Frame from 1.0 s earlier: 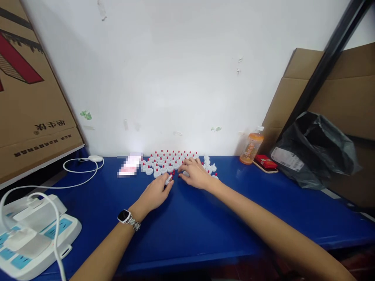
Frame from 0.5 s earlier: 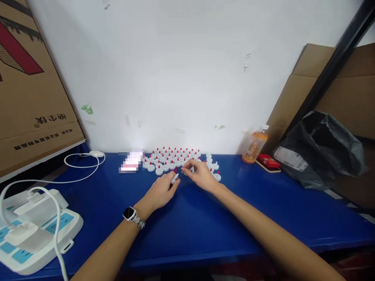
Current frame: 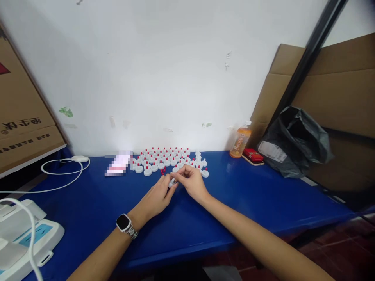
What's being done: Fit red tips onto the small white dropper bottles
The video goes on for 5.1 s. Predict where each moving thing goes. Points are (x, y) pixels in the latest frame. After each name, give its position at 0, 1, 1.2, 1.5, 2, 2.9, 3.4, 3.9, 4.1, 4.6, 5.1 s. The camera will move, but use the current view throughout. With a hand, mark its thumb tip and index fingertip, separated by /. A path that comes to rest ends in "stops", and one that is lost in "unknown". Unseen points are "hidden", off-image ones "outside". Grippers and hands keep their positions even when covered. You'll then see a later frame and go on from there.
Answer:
white dropper bottle: (172, 183) (188, 163) (194, 153) (190, 156) hidden hidden hidden hidden hidden hidden hidden
white dropper bottle: hidden hidden hidden hidden (199, 158) (154, 183) (162, 182) (181, 175) (182, 175) (183, 177) (199, 160)
small red tip: (172, 175) (190, 157) (195, 149) (190, 151) hidden hidden hidden hidden hidden hidden hidden
small red tip: hidden hidden hidden hidden hidden (163, 173) (169, 168) (182, 167) (182, 167) (184, 170) hidden
left hand: (176, 185)/(175, 185) (190, 174)/(183, 157) (188, 179)/(188, 172) (188, 180)/(187, 182) (183, 179)/(183, 181) (158, 184)/(157, 187) (167, 183)/(167, 182) (185, 177)/(185, 175) (186, 178)/(183, 163) (189, 180)/(182, 161) (190, 183)/(191, 173)
right hand: (173, 173)/(177, 176) (194, 157)/(195, 160) (197, 150)/(196, 150) (191, 152)/(191, 152) (199, 155)/(199, 156) (165, 172)/(165, 170) (169, 169)/(170, 171) (181, 167)/(183, 170) (182, 166)/(185, 171) (184, 171)/(188, 174) (199, 155)/(198, 155)

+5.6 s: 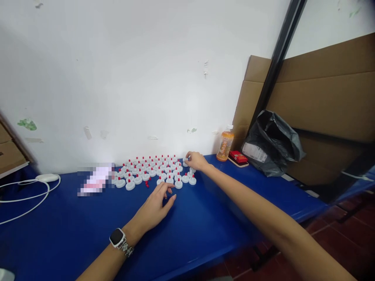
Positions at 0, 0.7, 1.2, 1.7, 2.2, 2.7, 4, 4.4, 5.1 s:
white dropper bottle: (186, 163) (150, 191) (138, 195) (158, 191) (169, 181) (167, 185) (175, 189) (188, 167) (181, 172)
small red tip: hidden hidden (145, 186) (163, 180) (171, 173) (168, 177) (178, 183) hidden hidden
left hand: (175, 195)/(176, 189) (154, 193)/(156, 193) (141, 195)/(140, 201) (160, 192)/(159, 196) (173, 184)/(172, 187) (170, 187)/(171, 186) (180, 190)/(173, 169) (177, 195)/(179, 185) (177, 198)/(178, 200)
right hand: (186, 160)/(186, 159) (162, 180)/(162, 183) (146, 187)/(149, 185) (163, 179)/(162, 178) (170, 173)/(173, 175) (168, 177)/(171, 181) (177, 182)/(182, 184) (189, 163)/(187, 164) (178, 169)/(179, 170)

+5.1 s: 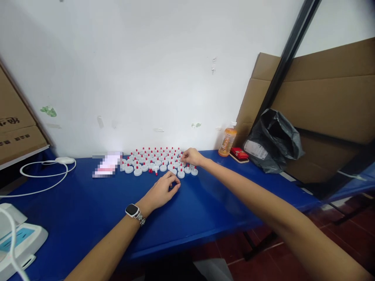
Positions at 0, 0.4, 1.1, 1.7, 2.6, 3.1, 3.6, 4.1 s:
white dropper bottle: (188, 153) (188, 153) (184, 153) (143, 183) (151, 184) (163, 179) (171, 177) (168, 178)
small red tip: hidden hidden hidden (150, 172) (154, 175) (164, 171) (174, 171) (168, 172)
left hand: (180, 184)/(181, 187) (181, 183)/(181, 186) (177, 175)/(175, 166) (147, 184)/(145, 187) (156, 185)/(155, 189) (167, 180)/(165, 166) (167, 185)/(165, 176) (163, 175)/(161, 175)
right hand: (181, 161)/(182, 162) (190, 150)/(189, 152) (187, 150)/(186, 152) (152, 176)/(153, 174) (155, 176)/(155, 179) (165, 171)/(165, 175) (175, 173)/(177, 173) (170, 175)/(168, 175)

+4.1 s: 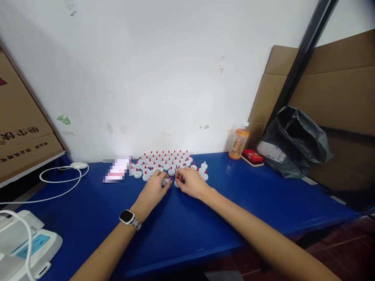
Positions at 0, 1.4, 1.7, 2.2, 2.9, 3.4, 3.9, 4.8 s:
white dropper bottle: hidden (178, 174) (154, 192) (150, 193) (167, 180) (166, 181) (163, 183) (161, 174)
small red tip: hidden hidden hidden (157, 174) (169, 170) (166, 173) (162, 175) (162, 168)
left hand: (171, 181)/(170, 181) (180, 180)/(178, 169) (157, 192)/(157, 194) (152, 193)/(151, 194) (170, 181)/(169, 181) (170, 182)/(169, 182) (166, 183)/(167, 182) (161, 184)/(159, 188)
right hand: (178, 180)/(177, 180) (182, 169)/(181, 172) (164, 177)/(163, 178) (160, 174)/(159, 176) (167, 169)/(168, 170) (168, 172)/(168, 173) (162, 174)/(165, 177) (164, 166)/(164, 166)

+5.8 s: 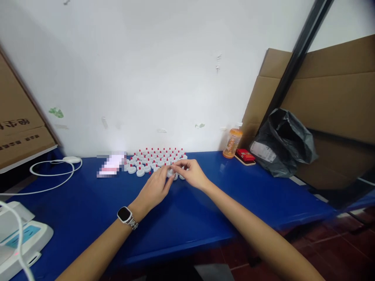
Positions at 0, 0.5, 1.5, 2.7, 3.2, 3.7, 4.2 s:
white dropper bottle: (171, 173) (143, 185) (148, 183) (154, 183) (159, 180) stops
small red tip: hidden (151, 173) (152, 172) (156, 177) (158, 177) (158, 177) hidden
left hand: (173, 177)/(174, 171) (145, 186)/(143, 190) (149, 185)/(150, 186) (152, 189)/(149, 175) (159, 190)/(151, 171) (171, 177)/(162, 160) (173, 179)/(166, 159)
right hand: (173, 166)/(171, 168) (146, 173)/(150, 171) (149, 172)/(148, 172) (154, 179)/(153, 179) (161, 183)/(166, 161) (168, 170)/(172, 155) (176, 173)/(182, 155)

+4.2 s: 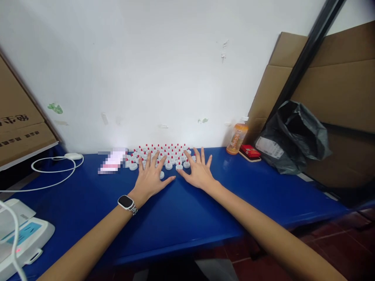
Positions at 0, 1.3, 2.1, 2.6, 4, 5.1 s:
white dropper bottle: (162, 175) hidden (174, 172) (170, 174) (173, 173) hidden
left hand: (174, 176)/(167, 156) (162, 177)/(158, 182) (171, 169)/(168, 173) (165, 168)/(166, 175) (160, 180)/(166, 175) (159, 178)/(162, 182)
right hand: (178, 170)/(184, 151) (171, 168)/(172, 164) (171, 174)/(170, 173) (165, 176)/(164, 172) (172, 171)/(173, 172) (159, 166)/(159, 166)

